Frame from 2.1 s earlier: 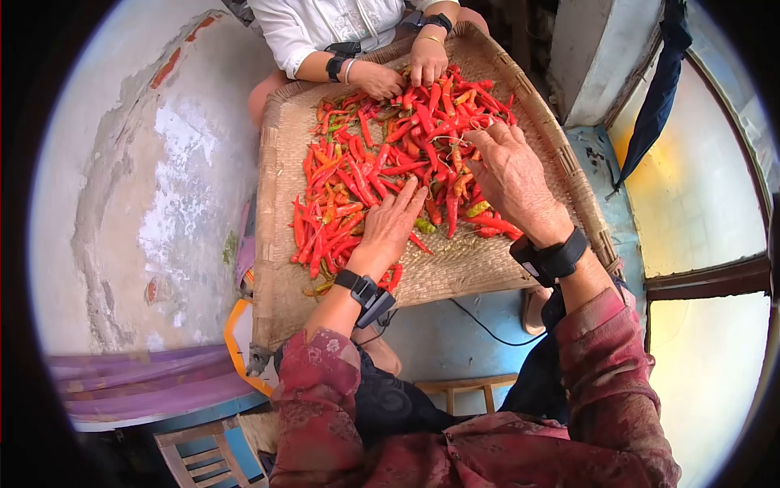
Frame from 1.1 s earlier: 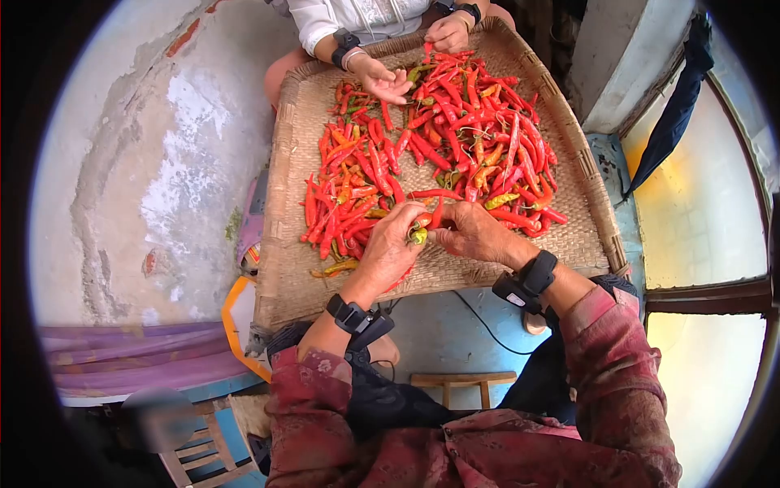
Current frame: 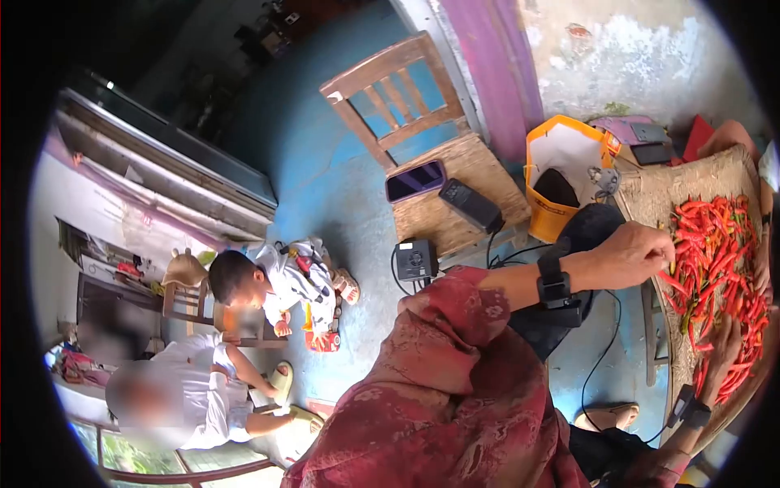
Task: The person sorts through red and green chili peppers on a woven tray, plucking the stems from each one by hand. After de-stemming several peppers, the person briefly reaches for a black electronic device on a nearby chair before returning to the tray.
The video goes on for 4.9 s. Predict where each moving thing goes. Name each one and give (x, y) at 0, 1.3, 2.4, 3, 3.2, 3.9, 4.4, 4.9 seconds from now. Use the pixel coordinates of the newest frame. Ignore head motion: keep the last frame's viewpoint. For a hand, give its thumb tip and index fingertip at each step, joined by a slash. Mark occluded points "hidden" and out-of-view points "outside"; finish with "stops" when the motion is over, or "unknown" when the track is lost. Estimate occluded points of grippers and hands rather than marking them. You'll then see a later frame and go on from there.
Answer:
small black electronic box with cables: (416, 260) (416, 260) (416, 260) (432, 227) (443, 225) (451, 204) stops
slender orange-red chili: hidden hidden hidden (676, 337) (670, 334) (655, 327) (637, 317) (635, 334)
left hand: (664, 266)/(666, 260) (650, 316)/(646, 311) (661, 311)/(668, 302) (437, 252)/(408, 213) (448, 251)/(424, 208) (459, 227)/(444, 189) (463, 233)/(446, 192) (453, 238)/(435, 197)
right hand: (725, 320)/(722, 318) (722, 312)/(723, 305) (681, 321)/(683, 313) (694, 338)/(696, 333) (691, 335)/(692, 330) (674, 327)/(677, 322) (654, 314)/(654, 314) (653, 337)/(655, 333)

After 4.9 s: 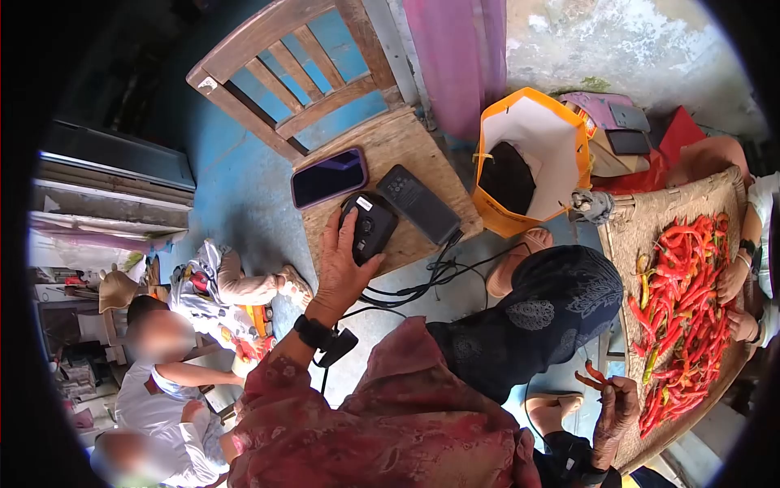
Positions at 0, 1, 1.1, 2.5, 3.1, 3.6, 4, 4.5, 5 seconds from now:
small black electronic box with cables: (369, 226) (389, 226) stops
short wrinkled green chili: hidden hidden hidden (649, 372) (649, 372) (649, 372) (649, 372) (665, 363) (683, 353)
slender orange-red chili: (592, 379) (587, 388) (586, 389) (700, 366) (686, 364) hidden hidden hidden hidden
yellow-orange chili: hidden hidden hidden (694, 350) (689, 374) hidden hidden hidden hidden
left hand: (377, 259)/(351, 208) (410, 228)/(430, 185) (397, 241)/(397, 185) (685, 359)/(679, 349) (682, 369)/(674, 364) (685, 356)/(675, 361) (680, 351)/(679, 345) (652, 349)/(657, 350) (671, 335)/(675, 331)
right hand: (610, 387)/(613, 382) (603, 398)/(607, 395) (602, 399)/(607, 396) (697, 371)/(704, 361) (688, 367)/(692, 362) (692, 369)/(686, 365) (718, 392)/(716, 387) (646, 372)/(652, 367) (678, 381)/(675, 380)

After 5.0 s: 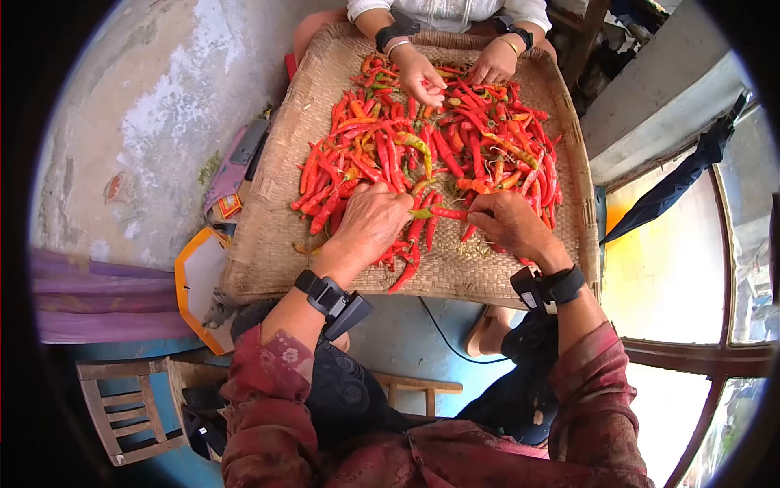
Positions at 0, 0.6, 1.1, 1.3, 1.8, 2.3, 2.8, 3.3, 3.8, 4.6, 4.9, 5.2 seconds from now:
short wrinkled green chili: (422, 213) (448, 196) (534, 150) (521, 158) stops
red chili: hidden (429, 199) (427, 206) (432, 223) (448, 240) hidden hidden hidden hidden hidden hidden hidden
red chili: hidden hidden hidden hidden hidden (424, 203) (434, 232) (538, 174) hidden hidden hidden hidden
red chili: hidden hidden hidden hidden hidden hidden hidden hidden hidden (406, 261) (424, 266) (428, 235)
left hand: (403, 218)/(400, 211) (441, 226)/(436, 225) (416, 239)/(412, 224) (427, 232)/(420, 221) (430, 210)/(421, 194) (419, 233)/(407, 215) (421, 223)/(416, 220) (350, 262)/(344, 257) (435, 245)/(423, 245) (419, 236)/(419, 230) (436, 237)/(434, 234) (422, 236)/(423, 229)
right hand: (471, 217)/(473, 217) (445, 209)/(448, 222) (495, 172)/(499, 160) (442, 222)/(447, 224) (439, 229)/(443, 209) (532, 163)/(538, 159) (436, 246)/(440, 235) (521, 169)/(533, 147) (440, 218)/(432, 223) (425, 249)/(423, 217) (436, 251)/(437, 244) (442, 253)/(438, 237)

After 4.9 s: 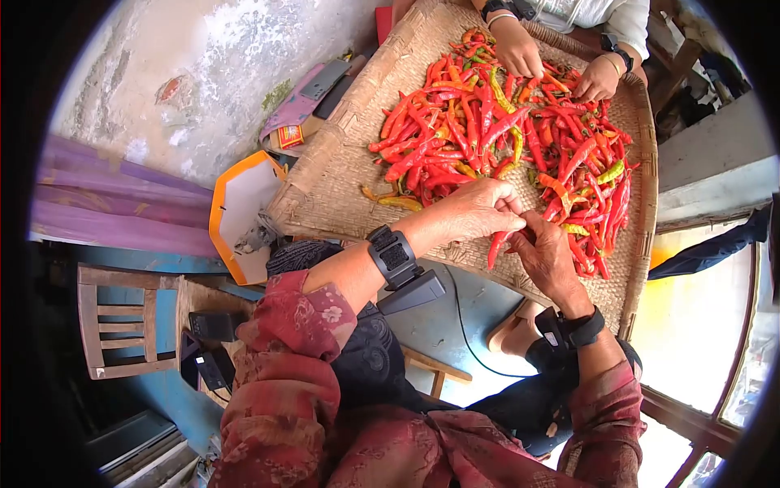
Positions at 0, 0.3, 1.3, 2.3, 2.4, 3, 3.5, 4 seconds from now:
red chili: (496, 246) (508, 217) (627, 181) hidden hidden hidden hidden hidden
long red chili: hidden hidden hidden hidden hidden (495, 184) (567, 162) hidden
left hand: (519, 222)/(516, 218) (504, 216)/(505, 210) (490, 165)/(490, 162) (511, 187)/(507, 180) (504, 192)/(503, 184) (499, 212)/(490, 203) (520, 164)/(504, 165) (482, 198)/(484, 190)
right hand: (511, 235)/(514, 229) (517, 239)/(516, 222) (621, 189)/(631, 171) (552, 213)/(557, 208) (594, 196)/(598, 189) (512, 230)/(515, 212) (563, 202)/(559, 213) (558, 199)/(545, 200)

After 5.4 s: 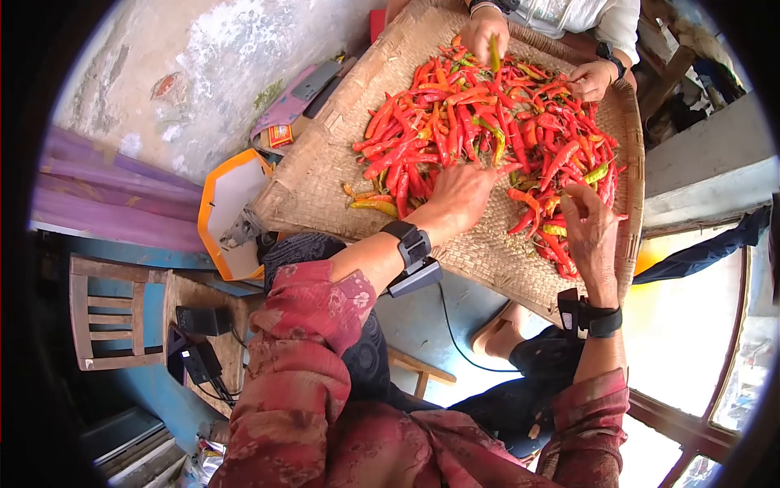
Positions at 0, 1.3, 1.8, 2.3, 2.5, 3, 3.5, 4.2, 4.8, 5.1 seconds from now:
red chili: (506, 170) (504, 193) (606, 189) hidden hidden hidden hidden hidden hidden hidden
red chili: hidden hidden hidden (507, 177) (512, 188) (515, 209) (511, 220) (505, 237) hidden hidden
red chili: hidden hidden hidden hidden hidden hidden hidden hidden (478, 223) (509, 223)
left hand: (475, 193)/(475, 186) (505, 209)/(500, 215) (445, 199)/(455, 198) (504, 189)/(504, 182) (513, 193)/(510, 191) (495, 172)/(490, 171) (534, 223)/(535, 214) (518, 204)/(511, 201) (462, 219)/(456, 211) (500, 214)/(492, 207)
right hand: (565, 198)/(568, 190) (490, 227)/(491, 223) (607, 193)/(619, 181) (503, 224)/(509, 201) (502, 217)/(508, 202) (517, 241)/(522, 241) (540, 200)/(512, 218) (510, 224)/(508, 242) (589, 202)/(593, 196) (504, 230)/(511, 222)

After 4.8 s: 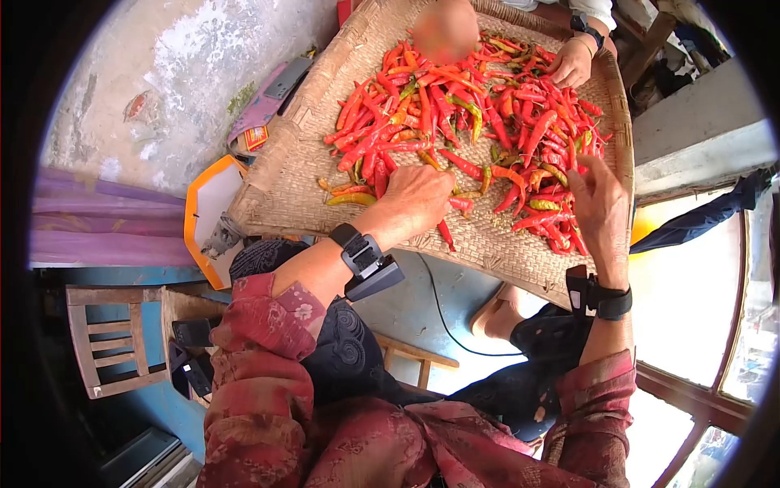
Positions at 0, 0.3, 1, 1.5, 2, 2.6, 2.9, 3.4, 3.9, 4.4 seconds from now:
red chili: (459, 204) (492, 201) hidden hidden hidden hidden hidden hidden hidden hidden
small olive-green chili: (485, 179) (487, 181) (491, 183) (535, 154) hidden hidden hidden hidden hidden hidden
red chili: (461, 163) (461, 163) (461, 163) (461, 163) (485, 188) hidden hidden hidden hidden hidden
long olive-green chili: hidden hidden hidden (461, 203) (461, 203) (461, 203) (461, 203) (461, 203) (471, 176) (474, 184)
left hand: (443, 201)/(436, 194) (480, 192)/(472, 186) (459, 198)/(460, 194) (470, 158)/(467, 151) (461, 183)/(467, 176) (458, 183)/(460, 180) (471, 179)/(477, 172) (467, 155)/(466, 143) (476, 196)/(464, 158) (480, 166)/(458, 142)
right hand: (575, 172)/(579, 166) (487, 209)/(494, 200) (523, 205)/(514, 185) (538, 185)/(543, 180) (521, 200)/(528, 180) (600, 173)/(609, 158) (536, 192)/(543, 173) (518, 197)/(523, 197) (512, 196)/(516, 183) (493, 218)/(493, 202)

